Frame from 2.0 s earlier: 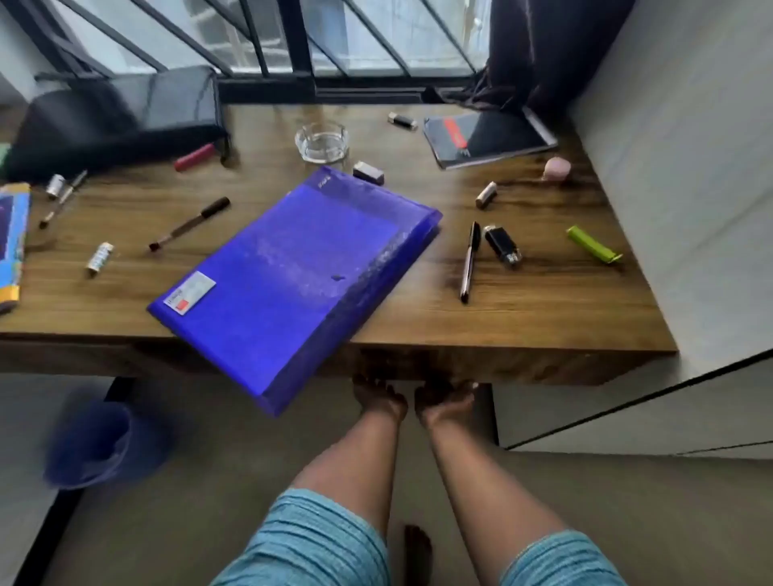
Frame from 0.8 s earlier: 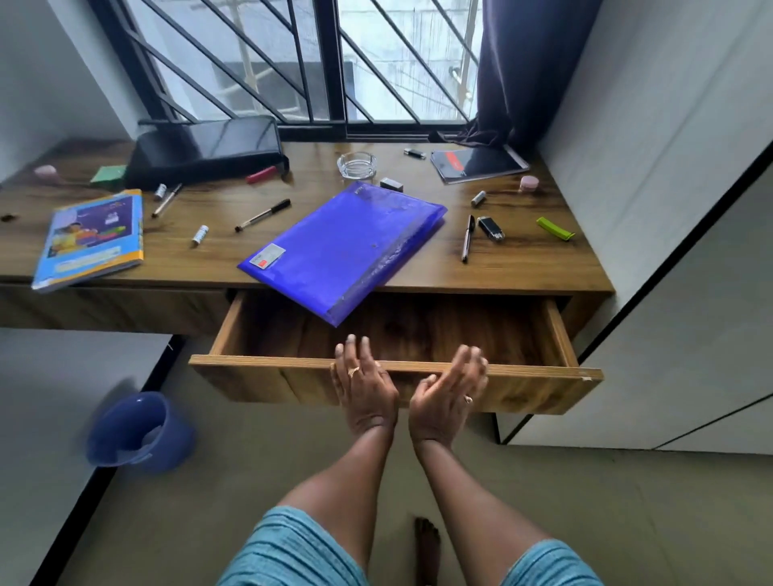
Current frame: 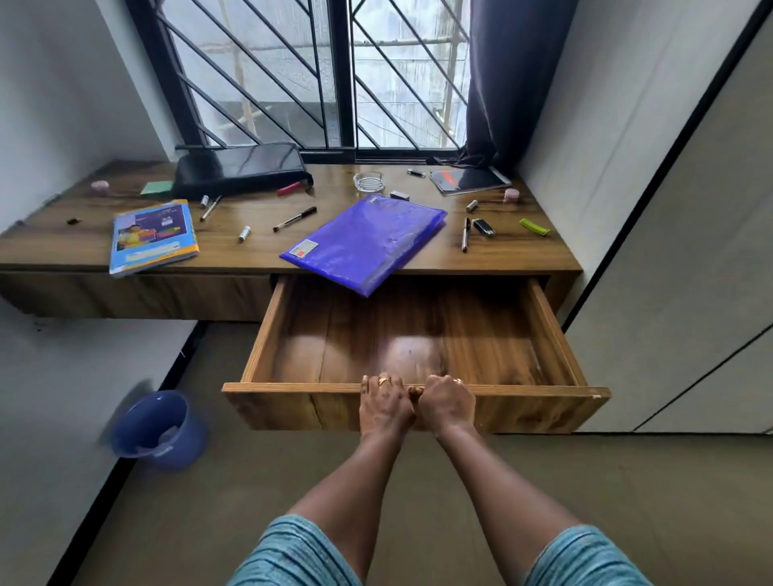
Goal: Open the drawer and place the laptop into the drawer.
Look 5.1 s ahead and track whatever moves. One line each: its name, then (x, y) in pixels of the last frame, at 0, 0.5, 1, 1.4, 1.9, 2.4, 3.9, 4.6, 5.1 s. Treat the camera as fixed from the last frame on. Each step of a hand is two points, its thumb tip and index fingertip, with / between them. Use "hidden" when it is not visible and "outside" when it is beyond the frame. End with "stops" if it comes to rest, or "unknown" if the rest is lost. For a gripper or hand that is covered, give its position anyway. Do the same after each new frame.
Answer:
wooden desk drawer: (413, 353) (414, 373) (418, 377) (440, 408) stops
black laptop case: (239, 169) (239, 169) (239, 169) (239, 169) (239, 169) (239, 169) (242, 177) (220, 136) (195, 94)
left hand: (401, 389)/(395, 378) (402, 436)/(397, 437) (397, 466)/(392, 455) (317, 376)/(318, 378) (179, 283)/(187, 288) (140, 233)/(148, 234) (187, 167)/(190, 174) (160, 115)/(166, 117) (116, 69)/(113, 52)
right hand: (430, 379)/(431, 389) (431, 431)/(434, 440) (425, 453)/(424, 458) (363, 378)/(371, 372) (213, 287)/(225, 290) (177, 225)/(189, 228) (272, 159)/(287, 165) (263, 123)/(280, 133) (266, 84)/(263, 90)

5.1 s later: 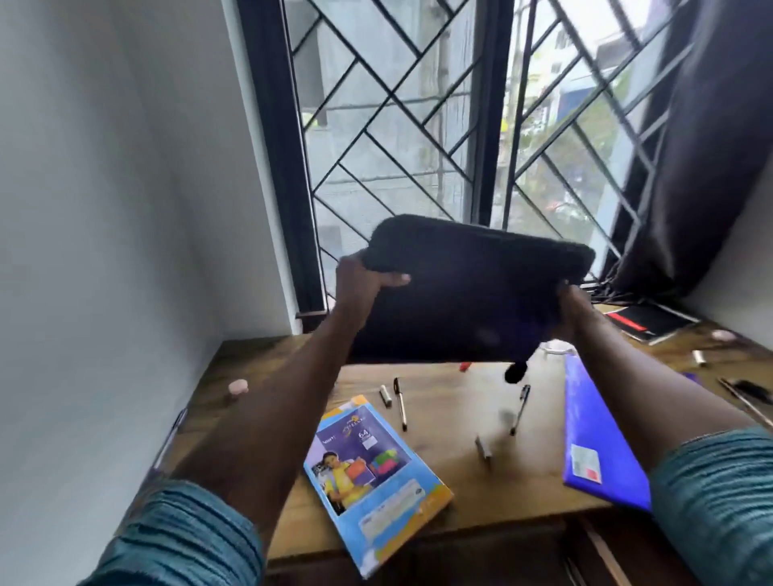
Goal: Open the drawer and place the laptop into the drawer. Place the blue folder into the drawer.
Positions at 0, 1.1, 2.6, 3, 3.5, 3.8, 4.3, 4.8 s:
black laptop case: (465, 294) outside outside outside outside outside outside outside
blue plastic folder: (604, 435) (604, 435) (604, 435) (604, 435) (604, 435) (604, 435) (561, 435) (564, 432)
left hand: (409, 285)/(395, 263) outside outside outside/(628, 582) outside outside (646, 487)/(630, 507) (662, 519)/(667, 509)
right hand: (556, 275)/(539, 279) outside outside outside outside outside (724, 484)/(729, 490) (743, 498)/(749, 469)

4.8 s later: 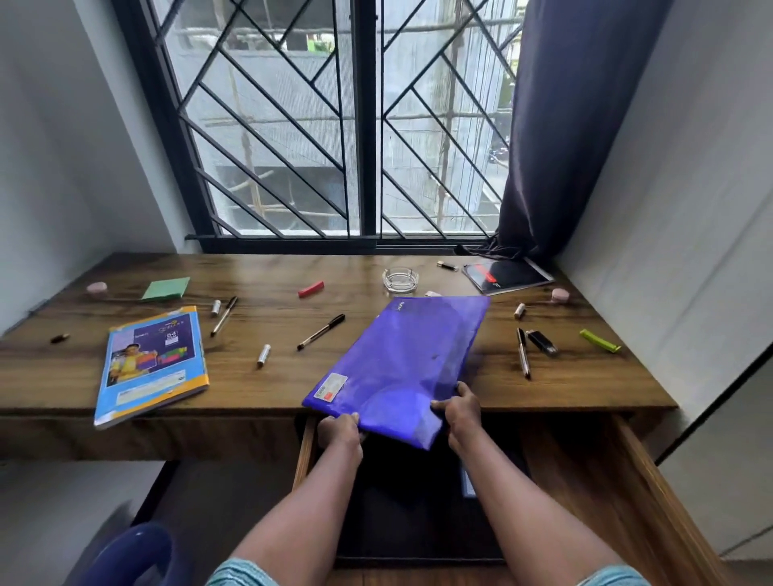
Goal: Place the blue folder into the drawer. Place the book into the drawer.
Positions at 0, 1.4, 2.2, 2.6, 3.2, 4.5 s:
blue plastic folder: (405, 366) (420, 519) (433, 485) (433, 489) (435, 487) (392, 471)
left hand: (361, 422)/(358, 413) (263, 552)/(277, 555) (353, 540)/(321, 526) (354, 572)/(343, 510) (348, 540)/(330, 497) (114, 405)/(120, 405)
right hand: (431, 414)/(437, 391) outside (495, 553)/(473, 507) (465, 562)/(454, 499) (444, 543)/(442, 496) (129, 421)/(135, 385)

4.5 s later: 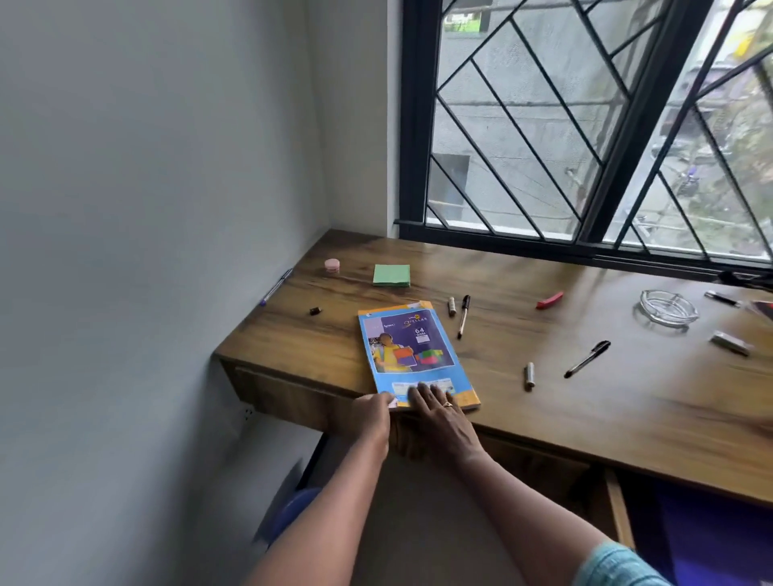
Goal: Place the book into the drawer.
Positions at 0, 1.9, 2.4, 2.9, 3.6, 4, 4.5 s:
colorful blue and orange book: (413, 354) outside outside outside outside outside outside
left hand: (395, 399)/(398, 400) outside outside outside outside outside outside
right hand: (413, 421)/(412, 382) outside outside outside outside outside outside

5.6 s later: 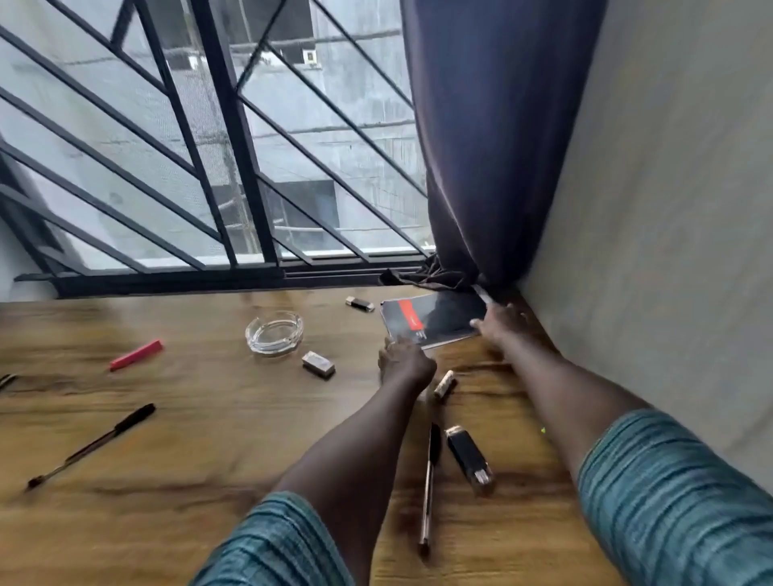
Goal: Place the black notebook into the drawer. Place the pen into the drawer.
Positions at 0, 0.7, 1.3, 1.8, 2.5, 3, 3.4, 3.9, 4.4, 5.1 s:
black notebook with red label: (437, 318) (444, 319) (418, 349) outside outside outside outside outside stops
black-capped pen: (93, 446) (93, 446) (93, 446) (93, 446) (93, 446) (93, 446) (93, 446) (93, 446) (92, 445) (106, 464)
black-capped pen: (430, 488) (430, 488) (430, 488) (430, 488) (430, 488) (430, 488) (430, 488) (430, 488) (421, 465) (406, 474)
left hand: (428, 357)/(399, 337) (416, 365)/(400, 353) (327, 364)/(327, 360) outside outside outside unknown
right hand: (470, 321)/(486, 299) (489, 302)/(490, 302) (490, 343)/(487, 327) outside outside outside unknown

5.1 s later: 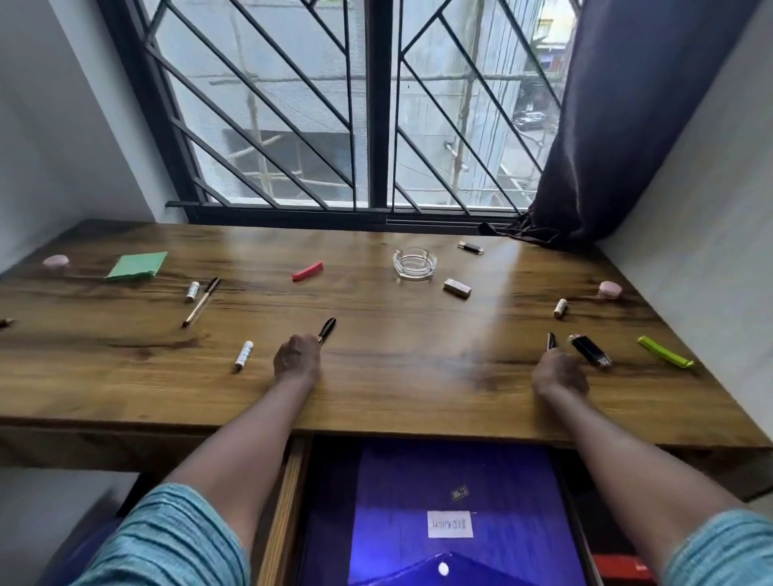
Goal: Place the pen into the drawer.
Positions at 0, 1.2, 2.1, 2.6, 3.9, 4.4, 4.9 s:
black-capped pen: (318, 343) outside outside hidden hidden hidden hidden
black-capped pen: (552, 356) outside outside outside hidden hidden hidden
left hand: (302, 346)/(308, 350) outside outside outside outside outside outside
right hand: (560, 353)/(554, 373) outside outside outside (10, 398)/(20, 400) (82, 291)/(91, 294) (152, 274)/(157, 275)

